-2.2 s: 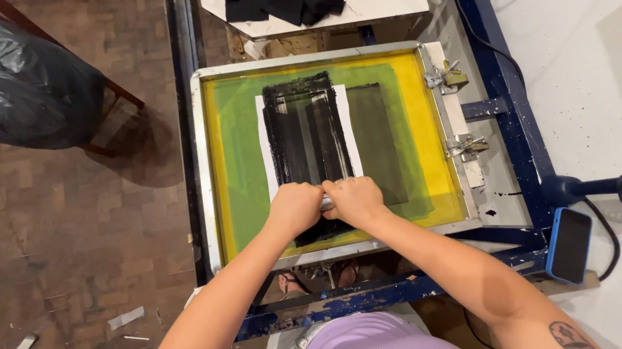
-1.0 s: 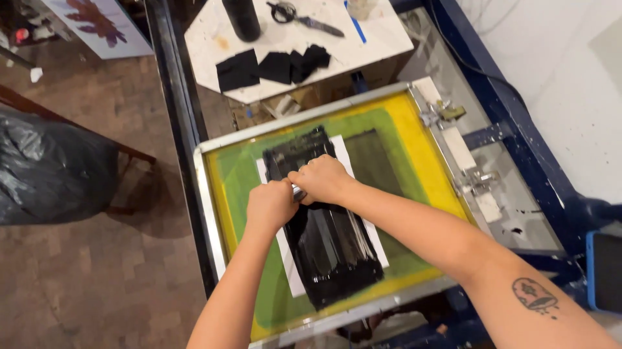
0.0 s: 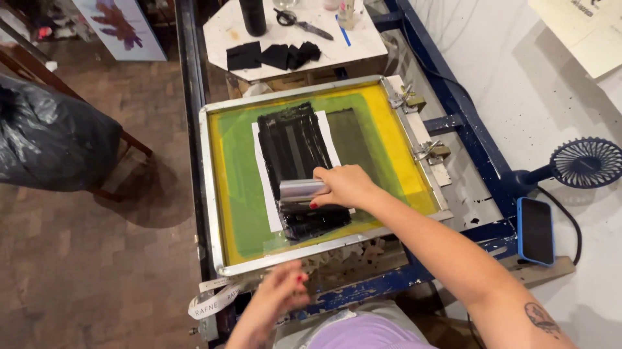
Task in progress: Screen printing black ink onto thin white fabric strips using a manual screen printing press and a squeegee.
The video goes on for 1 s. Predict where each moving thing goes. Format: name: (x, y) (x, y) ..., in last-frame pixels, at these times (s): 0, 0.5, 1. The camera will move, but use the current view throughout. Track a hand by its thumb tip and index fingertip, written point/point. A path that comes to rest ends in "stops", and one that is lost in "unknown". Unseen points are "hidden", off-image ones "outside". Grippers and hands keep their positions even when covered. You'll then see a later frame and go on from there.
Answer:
left hand: (294, 264)/(297, 262) (251, 287)/(250, 272) (255, 287)/(251, 274)
right hand: (312, 206)/(323, 186) (302, 194)/(310, 191) (309, 213)/(317, 198)

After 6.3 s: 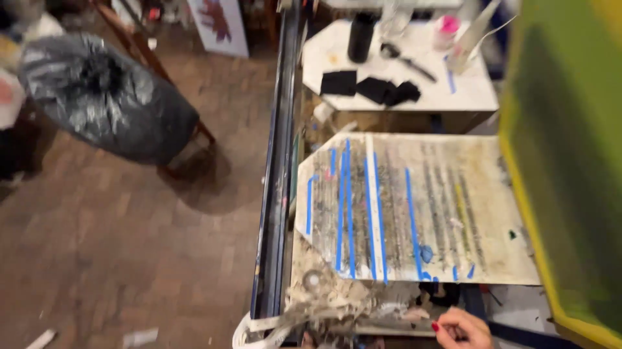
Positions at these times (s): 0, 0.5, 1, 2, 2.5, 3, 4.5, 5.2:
thin white fabric strip: (374, 207) (374, 207) (371, 206) (374, 203) (395, 203) (376, 202) (371, 209) (371, 199)
right hand: (437, 323)/(440, 327) (390, 315)/(393, 293) (387, 294)/(377, 289) (394, 286)/(389, 283) (403, 306)/(400, 299) (400, 240)/(393, 242) (376, 268)/(383, 267) (381, 274)/(381, 264)

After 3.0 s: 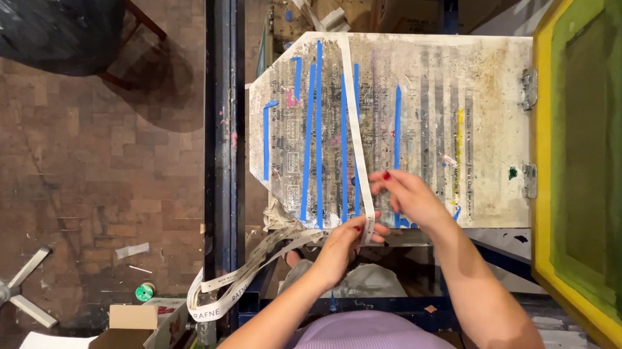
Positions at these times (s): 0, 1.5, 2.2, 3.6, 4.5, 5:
left hand: (358, 227)/(381, 216) (339, 240)/(360, 239) (353, 181)/(356, 173) (359, 50)/(350, 30) (358, 108)/(355, 54) (298, 161)/(315, 133)
right hand: (382, 185)/(373, 186) (351, 215)/(360, 214) (358, 219)/(358, 209) (359, 220)/(355, 177) (355, 235)/(348, 204) unknown

